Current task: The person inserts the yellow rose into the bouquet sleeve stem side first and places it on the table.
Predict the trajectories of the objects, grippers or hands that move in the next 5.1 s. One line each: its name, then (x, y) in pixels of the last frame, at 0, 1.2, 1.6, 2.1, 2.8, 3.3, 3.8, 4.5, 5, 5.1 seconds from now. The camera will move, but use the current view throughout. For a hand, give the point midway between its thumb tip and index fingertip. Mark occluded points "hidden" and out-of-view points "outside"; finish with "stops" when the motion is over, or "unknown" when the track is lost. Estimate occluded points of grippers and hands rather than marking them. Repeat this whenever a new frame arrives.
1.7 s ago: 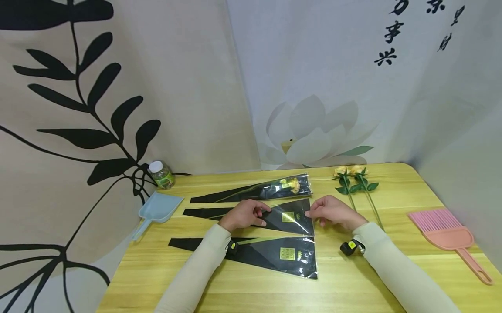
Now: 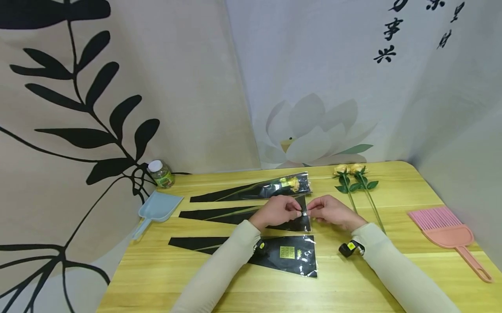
right hand: (302, 212) (299, 213) (303, 213) (305, 214) (311, 209) (331, 200) (344, 199) (342, 206) (338, 207) (338, 205)

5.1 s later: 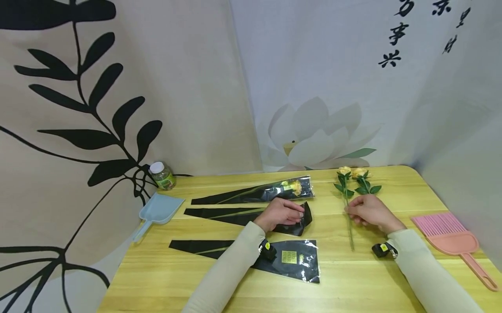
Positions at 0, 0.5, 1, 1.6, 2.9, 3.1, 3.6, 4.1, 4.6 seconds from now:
yellow rose: (346, 197) (343, 191) (332, 185) (328, 178) (332, 185) (332, 187) (329, 191) (327, 194) (324, 191)
left hand: (299, 213) (300, 214) (300, 214) (300, 213) (300, 206) (301, 207) (300, 204) stops
right hand: (340, 209) (334, 200) (323, 193) (319, 185) (319, 193) (318, 195) (315, 198) (310, 200) (312, 196)

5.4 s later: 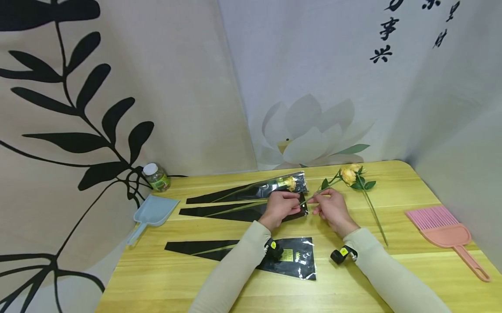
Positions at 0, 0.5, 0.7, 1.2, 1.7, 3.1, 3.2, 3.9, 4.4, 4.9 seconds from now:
yellow rose: (319, 192) (315, 194) (312, 195) (310, 194) (308, 194) (300, 197) (299, 197) (298, 196) (297, 197) (294, 198)
right hand: (311, 194) (306, 197) (302, 198) (306, 194) (310, 191) (301, 196) (300, 197) (304, 192) (302, 194) (299, 196)

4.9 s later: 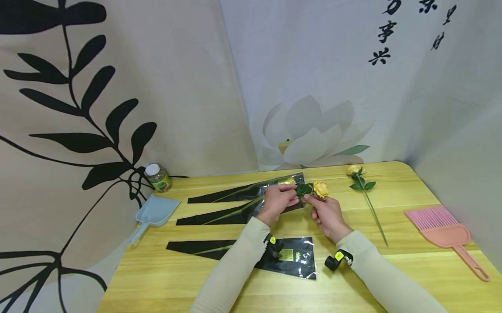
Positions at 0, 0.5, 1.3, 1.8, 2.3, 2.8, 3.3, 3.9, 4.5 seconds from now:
yellow rose: (294, 198) (291, 199) (290, 200) (290, 201) (287, 201) (283, 203) (280, 203) (278, 204) (272, 208)
right hand: (300, 196) (297, 198) (302, 195) (312, 189) (308, 192) (303, 196) (299, 197) (299, 198) (294, 203)

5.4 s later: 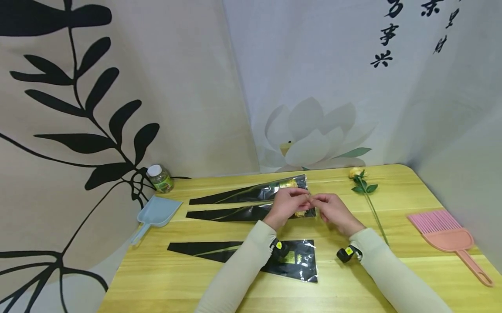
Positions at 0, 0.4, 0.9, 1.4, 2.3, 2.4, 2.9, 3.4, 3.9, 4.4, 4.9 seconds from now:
left hand: (305, 194) (306, 198) (288, 201) (277, 208) (271, 206) (270, 207) (268, 225) (269, 251) stops
right hand: (303, 200) (305, 199) (303, 201) (302, 202) (308, 201) (310, 202) (310, 213) (301, 230) (300, 241) (305, 248) (309, 253)

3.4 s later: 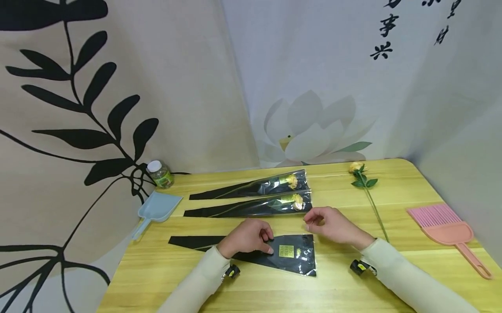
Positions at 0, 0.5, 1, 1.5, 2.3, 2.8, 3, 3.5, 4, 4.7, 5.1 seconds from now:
black bouquet sleeve: (256, 254) (256, 253) (256, 253) (254, 253) (255, 250) (247, 245) stops
left hand: (268, 246) (268, 245) (268, 245) (268, 245) (274, 239) (298, 233) stops
right hand: (300, 225) (299, 235) (304, 242) (308, 247) (307, 240) (306, 237) (307, 237) (303, 240) (303, 241) (307, 239) (306, 238)

